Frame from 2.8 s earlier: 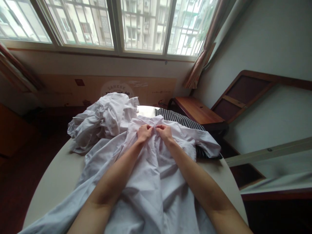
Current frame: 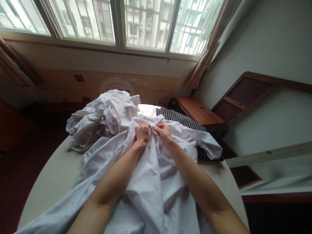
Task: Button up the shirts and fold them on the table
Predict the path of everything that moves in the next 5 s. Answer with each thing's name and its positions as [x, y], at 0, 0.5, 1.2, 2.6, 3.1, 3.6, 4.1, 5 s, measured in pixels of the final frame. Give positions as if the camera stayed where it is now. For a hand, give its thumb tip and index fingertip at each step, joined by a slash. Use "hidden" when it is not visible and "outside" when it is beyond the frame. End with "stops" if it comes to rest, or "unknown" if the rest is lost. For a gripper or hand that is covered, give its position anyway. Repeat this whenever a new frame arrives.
white long-sleeved button-up shirt: [157, 168] [156, 171] [156, 175] [158, 176] stops
left hand: [150, 127]/[150, 128] [157, 140]/[156, 137] [153, 150]/[154, 139] [157, 144]/[155, 145] [155, 141]/[154, 144] [153, 142]/[153, 144] [153, 140]/[152, 143] [153, 143]/[153, 145]

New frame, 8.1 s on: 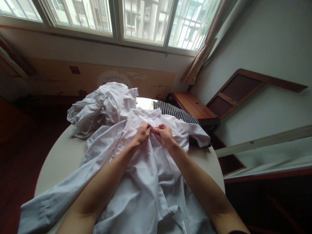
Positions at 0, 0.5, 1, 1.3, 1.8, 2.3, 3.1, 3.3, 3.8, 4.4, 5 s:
white long-sleeved button-up shirt: [152, 159] [152, 160] [151, 163] [151, 165] [152, 166] [151, 165] [150, 145] [149, 143] [150, 145] [150, 150] [150, 153]
left hand: [151, 128]/[152, 130] [148, 129]/[147, 127] [149, 156]/[149, 141] [148, 168]/[154, 151] [141, 177]/[150, 161] [147, 144]/[145, 134] [124, 100]/[122, 100] [132, 106]/[130, 104] [136, 205]/[145, 171] [124, 169]/[126, 173] [143, 205]/[135, 207]
right hand: [153, 129]/[159, 127] [164, 133]/[165, 129] [171, 127]/[170, 124] [158, 182]/[158, 171] [190, 177]/[191, 180] [163, 139]/[164, 130] [178, 105]/[176, 104] [168, 111]/[169, 108] [164, 193]/[164, 171] [182, 192]/[182, 189] [165, 168]/[165, 161]

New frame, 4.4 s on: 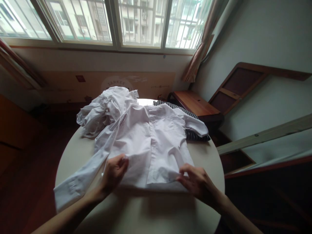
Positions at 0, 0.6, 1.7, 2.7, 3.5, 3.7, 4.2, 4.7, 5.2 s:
left hand: [127, 161]/[130, 165] [144, 188]/[138, 191] [150, 136]/[149, 136] [151, 134]/[150, 137] unknown
right hand: [179, 179]/[180, 177] [164, 159]/[164, 154] [157, 136]/[156, 138] [155, 135]/[152, 136] [152, 135]/[151, 136] [151, 135]/[151, 136] [155, 134]/[156, 134] [159, 164]/[158, 157] [164, 165]/[163, 167]

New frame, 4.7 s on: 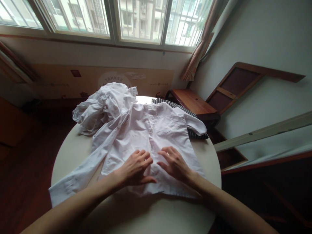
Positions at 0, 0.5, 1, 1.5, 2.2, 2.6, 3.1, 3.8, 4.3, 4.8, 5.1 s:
left hand: [156, 181]/[150, 164] [144, 177]/[135, 182] [150, 184]/[143, 184] [146, 152]/[146, 148] [151, 153]/[151, 153] [155, 150]/[154, 150] [154, 149]/[154, 149] [154, 150]/[154, 151] [153, 149]/[154, 153] stops
right hand: [159, 161]/[158, 154] [163, 163]/[162, 165] [171, 164]/[171, 165] [151, 160]/[155, 157] [161, 153]/[159, 152] [161, 151]/[157, 147] [160, 152]/[156, 148] [156, 150]/[157, 147] [155, 153]/[154, 156] [159, 152]/[157, 154] [158, 153]/[156, 157]

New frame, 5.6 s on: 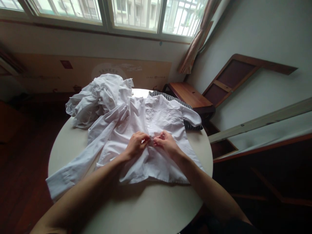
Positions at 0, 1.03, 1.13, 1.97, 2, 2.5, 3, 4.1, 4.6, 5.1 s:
white long-sleeved button-up shirt: [150, 136] [150, 138] [150, 140] [149, 141] [149, 140] [148, 141] [148, 142] [151, 147] [152, 146] [151, 138]
left hand: [149, 140]/[149, 141] [135, 179]/[142, 179] [141, 188]/[147, 186] unknown
right hand: [154, 138]/[160, 136] [174, 183]/[168, 185] [171, 191]/[167, 194] [178, 194]/[173, 192] [178, 196]/[172, 190] [133, 119]/[131, 108] [153, 104]/[156, 103] [164, 115]/[164, 116] [164, 111]/[166, 113] [159, 103]/[157, 100]

